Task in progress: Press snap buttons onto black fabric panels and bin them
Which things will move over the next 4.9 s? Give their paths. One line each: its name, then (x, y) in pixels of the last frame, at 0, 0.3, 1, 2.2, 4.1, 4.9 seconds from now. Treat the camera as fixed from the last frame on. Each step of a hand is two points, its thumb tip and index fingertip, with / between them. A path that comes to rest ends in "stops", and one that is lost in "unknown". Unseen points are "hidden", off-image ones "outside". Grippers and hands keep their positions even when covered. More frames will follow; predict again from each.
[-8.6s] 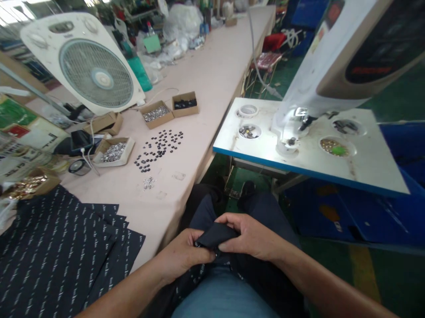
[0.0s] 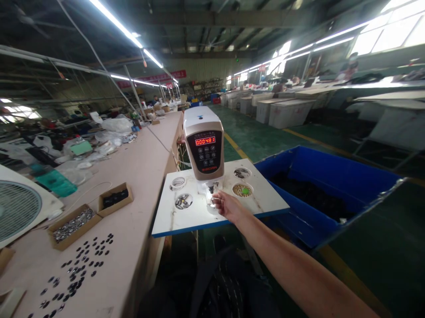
black printed fabric panel: hidden (219, 291) (222, 259) (215, 230) hidden hidden
right hand: (217, 192)/(214, 197) (213, 290)/(200, 238) (221, 220)/(222, 223) (215, 193)/(214, 197) unknown

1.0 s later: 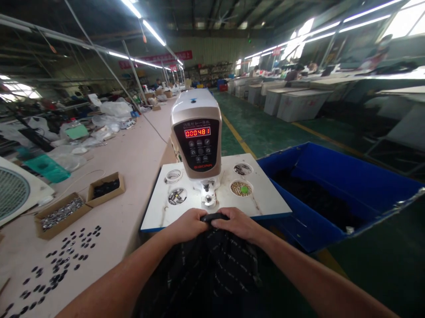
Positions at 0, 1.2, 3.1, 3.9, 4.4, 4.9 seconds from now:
black printed fabric panel: (211, 265) (207, 230) hidden hidden hidden hidden
left hand: (209, 225)/(208, 229) (208, 197)/(207, 198) unknown
right hand: (214, 222)/(215, 224) (210, 190)/(209, 193) unknown

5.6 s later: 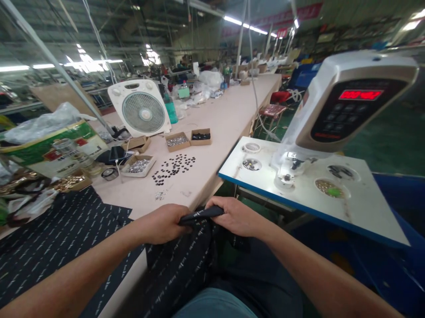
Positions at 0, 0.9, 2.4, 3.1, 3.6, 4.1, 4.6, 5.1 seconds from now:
black printed fabric panel: (186, 256) (199, 255) (214, 222) (209, 258) (217, 267) (217, 268) (215, 267) (216, 258)
small snap button: hidden hidden (162, 181) (214, 229) (220, 248) (219, 248) (218, 249) hidden
left hand: (188, 230)/(185, 231) (204, 233)/(205, 227) (211, 240)/(205, 240) (202, 252)/(212, 246) (207, 262)/(217, 258) (208, 259)/(216, 258) (209, 256)/(216, 254) (209, 249)/(217, 249)
right hand: (213, 215)/(209, 217) (209, 214)/(209, 216) (164, 180)/(164, 183) (214, 233)/(216, 229) (224, 251)/(221, 242) (225, 251)/(218, 243) (224, 252)/(214, 243) (224, 271)/(215, 237)

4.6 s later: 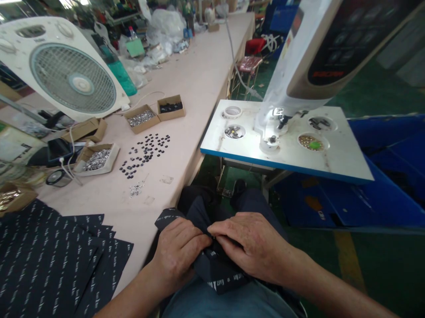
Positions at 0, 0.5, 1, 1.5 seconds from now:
black printed fabric panel: (212, 261) (212, 248) (223, 256) (218, 249)
left hand: (204, 248)/(211, 244) (203, 238)/(211, 237) (223, 249)/(216, 243) (222, 239)/(222, 236)
right hand: (220, 239)/(207, 233) (223, 258)/(207, 226) (223, 241)/(213, 221) (219, 226)/(217, 219)

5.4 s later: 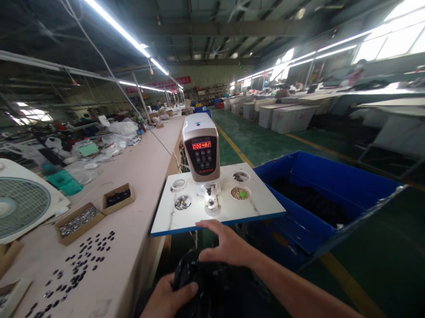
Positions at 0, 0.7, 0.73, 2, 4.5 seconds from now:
black printed fabric panel: (216, 287) (215, 261) (213, 257) (210, 235) hidden
left hand: (199, 280)/(198, 282) (216, 230)/(216, 232) (216, 227)/(216, 229) (211, 199)/(211, 203) unknown
right hand: (200, 254)/(198, 223) (216, 224)/(214, 232) (217, 218)/(214, 228) (212, 195)/(212, 197) outside/(151, 309)

